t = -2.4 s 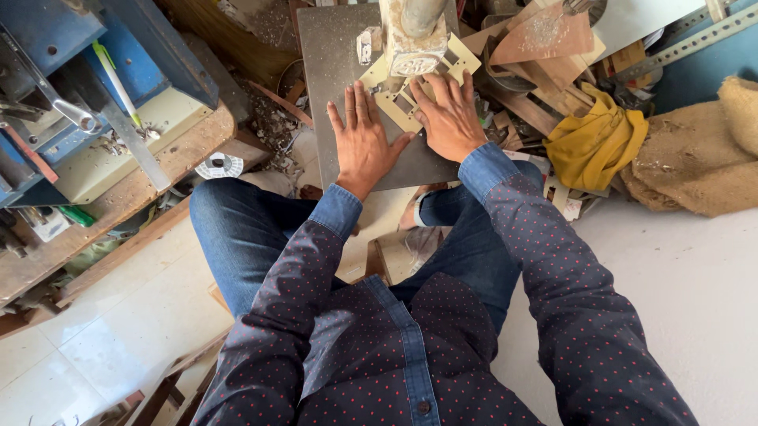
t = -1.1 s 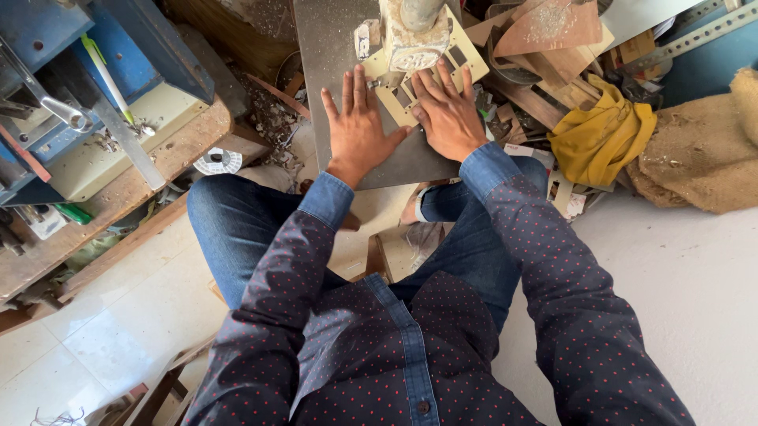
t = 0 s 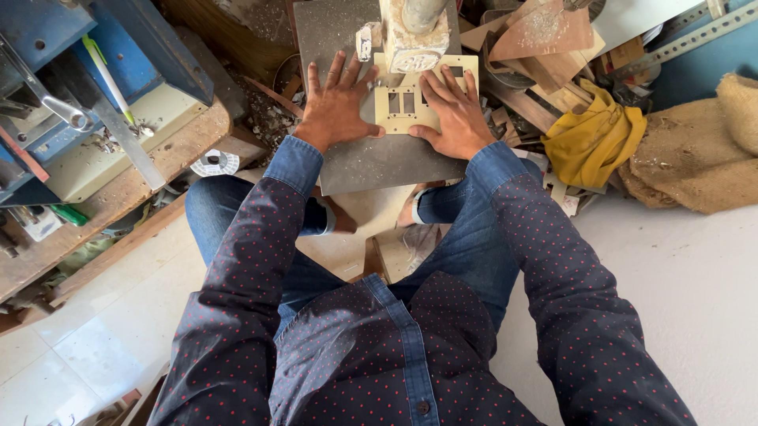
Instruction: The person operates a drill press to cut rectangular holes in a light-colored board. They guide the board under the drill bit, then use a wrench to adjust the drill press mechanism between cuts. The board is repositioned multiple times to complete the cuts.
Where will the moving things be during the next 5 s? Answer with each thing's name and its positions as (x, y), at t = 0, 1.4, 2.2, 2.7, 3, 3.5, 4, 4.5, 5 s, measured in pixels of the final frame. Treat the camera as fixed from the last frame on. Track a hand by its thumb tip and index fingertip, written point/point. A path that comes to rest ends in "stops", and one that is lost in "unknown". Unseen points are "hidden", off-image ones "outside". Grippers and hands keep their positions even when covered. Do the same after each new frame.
cream board with rectangular cutouts: (426, 95) (423, 78) stops
steel ring wrench: (34, 83) (34, 83) (34, 83) (34, 83) (34, 83) (34, 83) (1, 56) (312, 177) (370, 144)
small cream board offcut: hidden hidden hidden (238, 243) (188, 221) (193, 209) hidden hidden hidden
right hand: (409, 133)/(424, 80) (417, 116)/(418, 111) (416, 112)/(414, 106) (306, 233)/(297, 217) (381, 130)/(380, 123) (385, 131)/(386, 126) (384, 132)/(385, 128) (349, 199)/(336, 208) (384, 161)/(366, 177)

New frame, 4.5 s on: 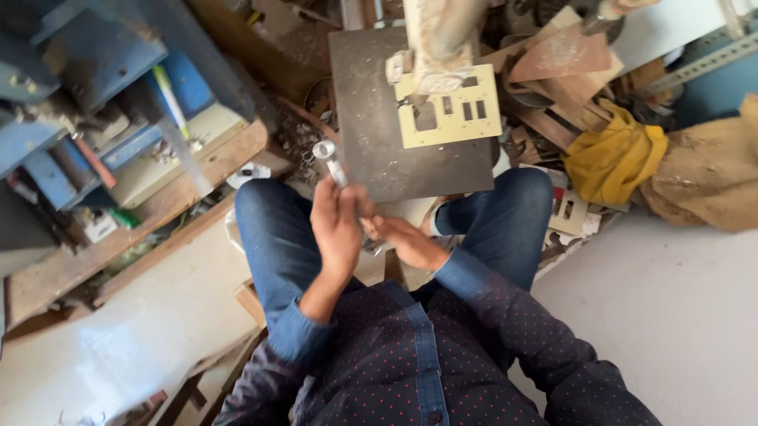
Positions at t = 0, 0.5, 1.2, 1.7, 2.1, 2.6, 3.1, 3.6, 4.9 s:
cream board with rectangular cutouts: (448, 106) (448, 106) (448, 106) (448, 106) (448, 106) (453, 97) (396, 95) (398, 105) (397, 110)
steel ring wrench: (348, 196) (401, 167) (411, 150) (511, 186) (541, 125) (527, 104) (469, 112) (492, 146) (417, 169)
left hand: (345, 186)/(345, 173) (395, 114)/(392, 111) (395, 96)/(394, 100) (350, 118)/(352, 137) (369, 117)/(380, 126) (356, 108)/(347, 100) (355, 139)/(351, 124) (359, 140)/(358, 129) (364, 121)/(375, 127)
right hand: (381, 217)/(368, 225) (413, 182)/(396, 197) (417, 164)/(401, 165) (500, 188)/(508, 212) (534, 125)/(520, 132) (512, 112)/(506, 122) (459, 107)/(456, 126) (493, 151)/(485, 158) (423, 116)/(428, 106)

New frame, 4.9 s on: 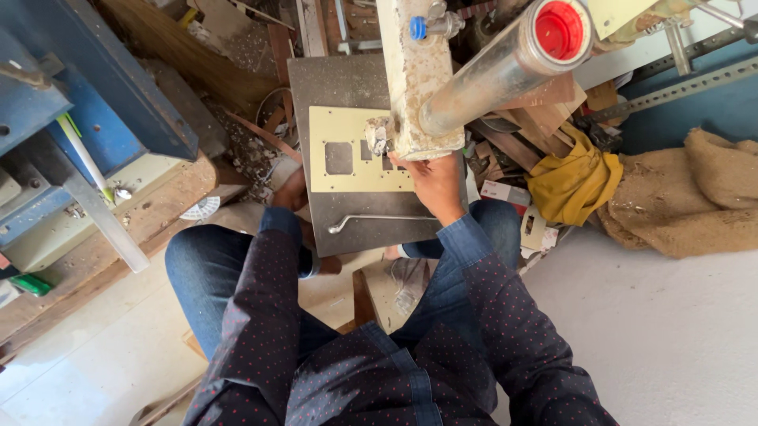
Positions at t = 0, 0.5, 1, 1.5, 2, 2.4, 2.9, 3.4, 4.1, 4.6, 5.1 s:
steel ring wrench: (388, 218) (388, 218) (388, 218) (388, 218) (388, 218) (389, 217) (327, 240) (336, 170) (374, 206) (381, 213) (94, 218)
left hand: (325, 149)/(336, 152) (329, 149)/(340, 155) (320, 144)/(333, 152) (368, 145)/(358, 136) (381, 141)/(367, 141) (355, 207)/(350, 190) (343, 183)/(337, 177) (356, 143)/(354, 142) (406, 237)/(387, 203) (413, 240)/(409, 233) (166, 247)/(178, 248)
right hand: (394, 156)/(399, 145) (398, 155)/(399, 146) (404, 158)/(403, 145) (433, 121)/(408, 109) (422, 124)/(408, 97) (421, 125)/(406, 101) (416, 120)/(395, 109) (411, 117)/(390, 115) (414, 107)/(391, 103) (417, 106)/(397, 99) (427, 114)/(409, 110)

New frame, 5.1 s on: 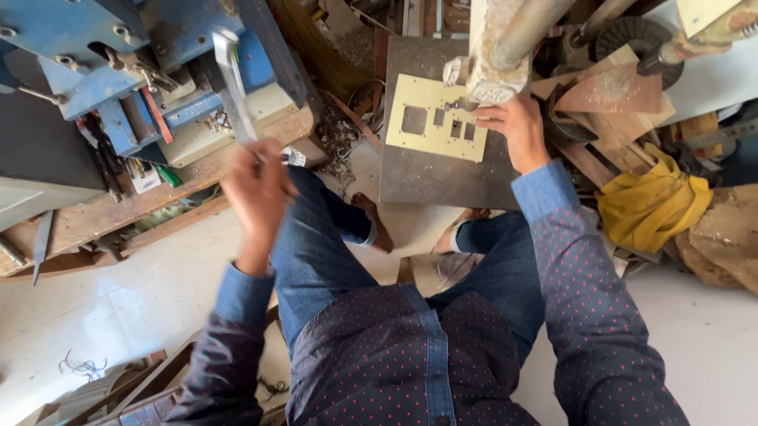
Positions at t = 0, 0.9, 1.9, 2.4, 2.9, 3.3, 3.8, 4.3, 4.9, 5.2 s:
cream board with rectangular cutouts: (438, 118) (437, 120) (439, 127) (440, 120) (440, 112) (439, 111) (440, 108) (441, 106) (446, 102) (451, 102)
steel ring wrench: (240, 104) (192, 57) stops
left hand: (275, 148)/(282, 153) outside outside (452, 195)/(441, 154) (463, 188)/(448, 146) (464, 185)/(449, 145) (466, 183)/(449, 143) (467, 181)/(448, 141) (467, 180)/(445, 138) (464, 174)/(439, 131)
right hand: (503, 95)/(487, 93) (475, 148)/(483, 121) (471, 166)/(483, 134) (462, 162)/(471, 114) (466, 150)/(469, 115) (466, 147)/(470, 109) (466, 145)/(470, 110) (464, 143)/(471, 107) (460, 143)/(469, 110) (458, 147)/(470, 114)

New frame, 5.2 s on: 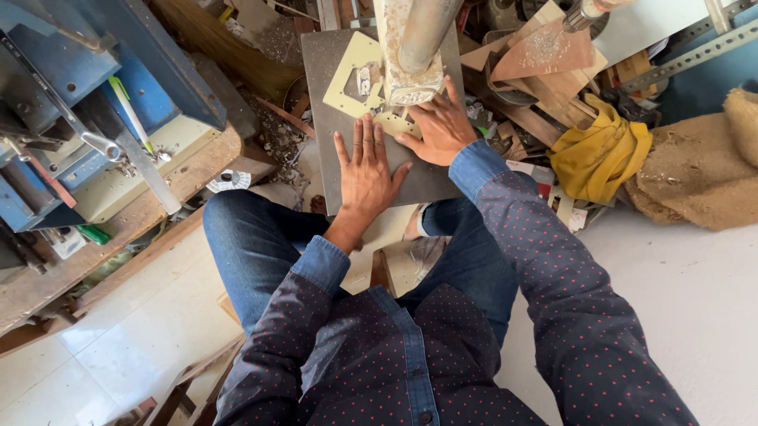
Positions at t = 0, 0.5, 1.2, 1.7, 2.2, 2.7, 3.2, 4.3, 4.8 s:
cream board with rectangular cutouts: (381, 91) (386, 91) (385, 90) (385, 88) (391, 85) (409, 99) stops
left hand: (410, 165)/(375, 125) (411, 155)/(374, 121) (412, 152)/(374, 118) (411, 149)/(374, 117) (406, 151)/(374, 115) (388, 151)/(373, 105) (392, 150)/(377, 100) (391, 146)/(376, 96) (390, 144)/(376, 94)
right hand: (398, 137)/(404, 100) (402, 140)/(407, 109) (400, 138)/(404, 101) (398, 135)/(403, 99) (399, 132)/(407, 103) (411, 146)/(411, 106) (407, 147)/(413, 105) stops

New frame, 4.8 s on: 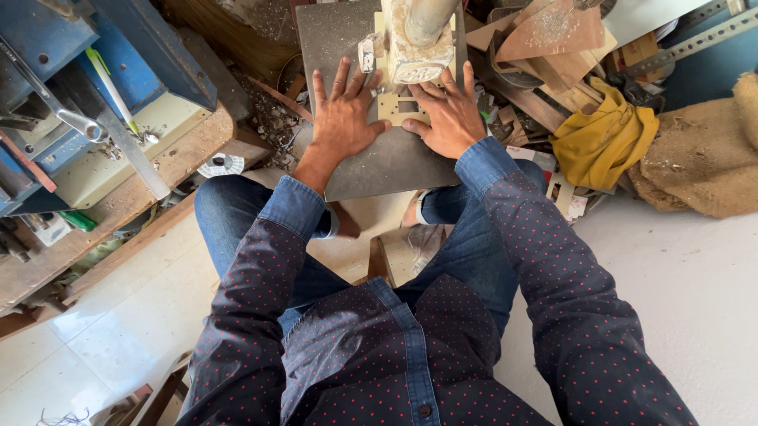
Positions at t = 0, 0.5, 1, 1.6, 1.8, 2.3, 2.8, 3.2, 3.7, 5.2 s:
cream board with rectangular cutouts: (415, 78) (412, 75) (411, 73) (410, 70) (410, 70) (410, 69) (410, 67) (411, 66) (410, 62) (440, 76)
left hand: (389, 127)/(375, 73) (391, 125)/(376, 72) (391, 124)/(374, 68) (391, 121)/(374, 67) (392, 120)/(374, 66) (391, 118)/(374, 63) (389, 117)/(373, 61) (390, 116)/(373, 61) (390, 114)/(375, 59) (418, 139)/(374, 94)
right hand: (404, 126)/(412, 82) (405, 124)/(412, 80) (404, 122)/(410, 80) (404, 118)/(412, 84) (403, 118)/(410, 81) (403, 115)/(409, 82) (402, 113)/(409, 84) (401, 113)/(402, 79) (401, 112)/(404, 85) (392, 114)/(406, 81)

